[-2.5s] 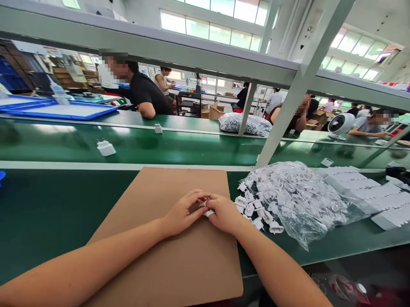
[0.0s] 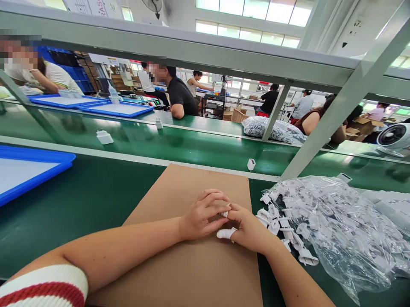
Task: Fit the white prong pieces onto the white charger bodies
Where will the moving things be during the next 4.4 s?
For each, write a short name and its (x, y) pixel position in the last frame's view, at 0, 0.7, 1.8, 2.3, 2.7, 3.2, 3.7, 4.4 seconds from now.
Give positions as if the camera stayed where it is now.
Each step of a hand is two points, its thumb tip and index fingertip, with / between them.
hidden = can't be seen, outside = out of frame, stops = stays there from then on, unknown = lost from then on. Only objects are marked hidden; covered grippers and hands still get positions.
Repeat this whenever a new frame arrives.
white charger body: (251, 164) (251, 164) (251, 164) (218, 159) (226, 191) (220, 213) (213, 212) (212, 213)
white prong piece: hidden hidden hidden (252, 193) (249, 193) (233, 204) (217, 211) (217, 212)
left hand: (225, 216)/(231, 210) (224, 219)/(230, 213) (221, 199)/(219, 195) (223, 164)/(215, 159) (228, 195)/(227, 191) (224, 222)/(222, 214) (223, 221)/(221, 217) (223, 221)/(219, 219)

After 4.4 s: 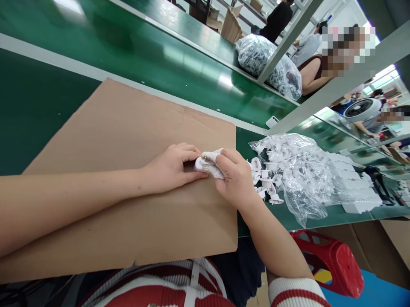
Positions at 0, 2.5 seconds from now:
right hand: (217, 166)/(208, 167) (204, 166)/(207, 154)

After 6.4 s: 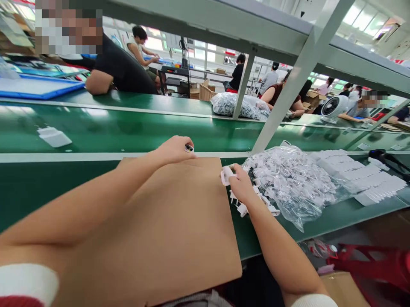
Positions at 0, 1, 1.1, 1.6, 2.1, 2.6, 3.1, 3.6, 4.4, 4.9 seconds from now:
white charger body: (189, 148) (187, 196) (190, 196) (192, 198) (187, 199) (188, 198) (182, 197) (180, 199) (175, 199) (173, 200)
white prong piece: (226, 176) (197, 186) (191, 187) (181, 186) (169, 191) (176, 192) (171, 193) (165, 194) (162, 195) (164, 198)
left hand: (194, 158)/(191, 150) (193, 208)/(198, 190) (194, 205)/(197, 193) (198, 207)/(198, 197) (197, 205)/(194, 201) (196, 213)/(197, 188) (197, 203)/(193, 203) stops
right hand: (225, 170)/(223, 172) (210, 194)/(206, 184) (206, 197)/(203, 186) (199, 189)/(201, 184) (198, 194)/(196, 192) (198, 193)/(199, 188) (195, 197)/(191, 197) (195, 195)/(190, 195) (196, 197)/(188, 196) (198, 197)/(195, 201)

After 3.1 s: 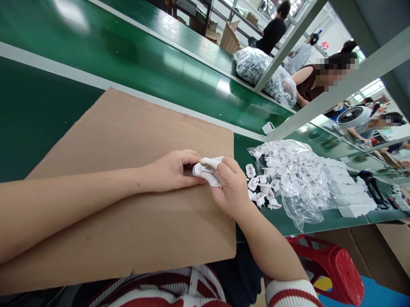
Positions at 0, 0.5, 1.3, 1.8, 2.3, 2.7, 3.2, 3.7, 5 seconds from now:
white charger body: (198, 171) (194, 172) (189, 171) (189, 174) (217, 182) (194, 67) hidden hidden hidden
white prong piece: (201, 168) (198, 167) (193, 168) (193, 171) (219, 174) (196, 52) hidden hidden hidden
white charger body: (268, 128) (268, 128) (268, 128) (268, 128) (268, 128) (268, 128) (268, 128) (248, 136) (208, 176)
white prong piece: hidden hidden hidden hidden hidden (249, 174) (269, 156) (297, 165) (211, 170)
left hand: (209, 180)/(202, 177) (207, 180)/(201, 178) (206, 180)/(199, 178) (207, 180)/(198, 177) (211, 177)/(206, 170) (190, 96)/(185, 87) (215, 103)/(210, 78) (228, 140)/(229, 131) (206, 181)/(212, 178)
right hand: (209, 172)/(204, 170) (210, 170)/(204, 169) (210, 172)/(201, 169) (211, 173)/(207, 177) (222, 174)/(222, 155) (248, 174)/(239, 169) (238, 154)/(242, 147) (250, 149)/(244, 149) (216, 169)/(214, 165)

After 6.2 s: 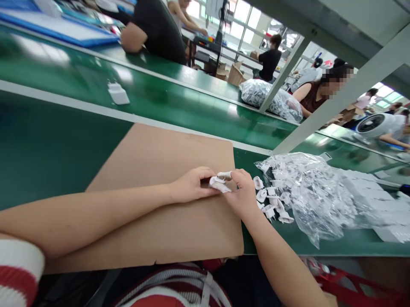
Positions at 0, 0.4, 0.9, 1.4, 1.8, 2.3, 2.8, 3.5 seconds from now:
white charger body: (215, 183) (203, 129) (177, 107) (152, 101) stops
white prong piece: (217, 180) (204, 124) (177, 102) (150, 93) stops
left hand: (219, 191)/(220, 184) (204, 135)/(201, 131) (184, 113)/(166, 96) (220, 175)/(221, 162) (216, 177)/(222, 170) (216, 182)/(216, 183) (215, 184)/(217, 185) (213, 185)/(216, 186)
right hand: (219, 181)/(222, 183) (219, 181)/(222, 167) (218, 189)/(216, 177) (223, 182)/(222, 183) (217, 181)/(219, 184) (219, 181)/(217, 188) (220, 186)/(217, 190) (213, 187)/(214, 189)

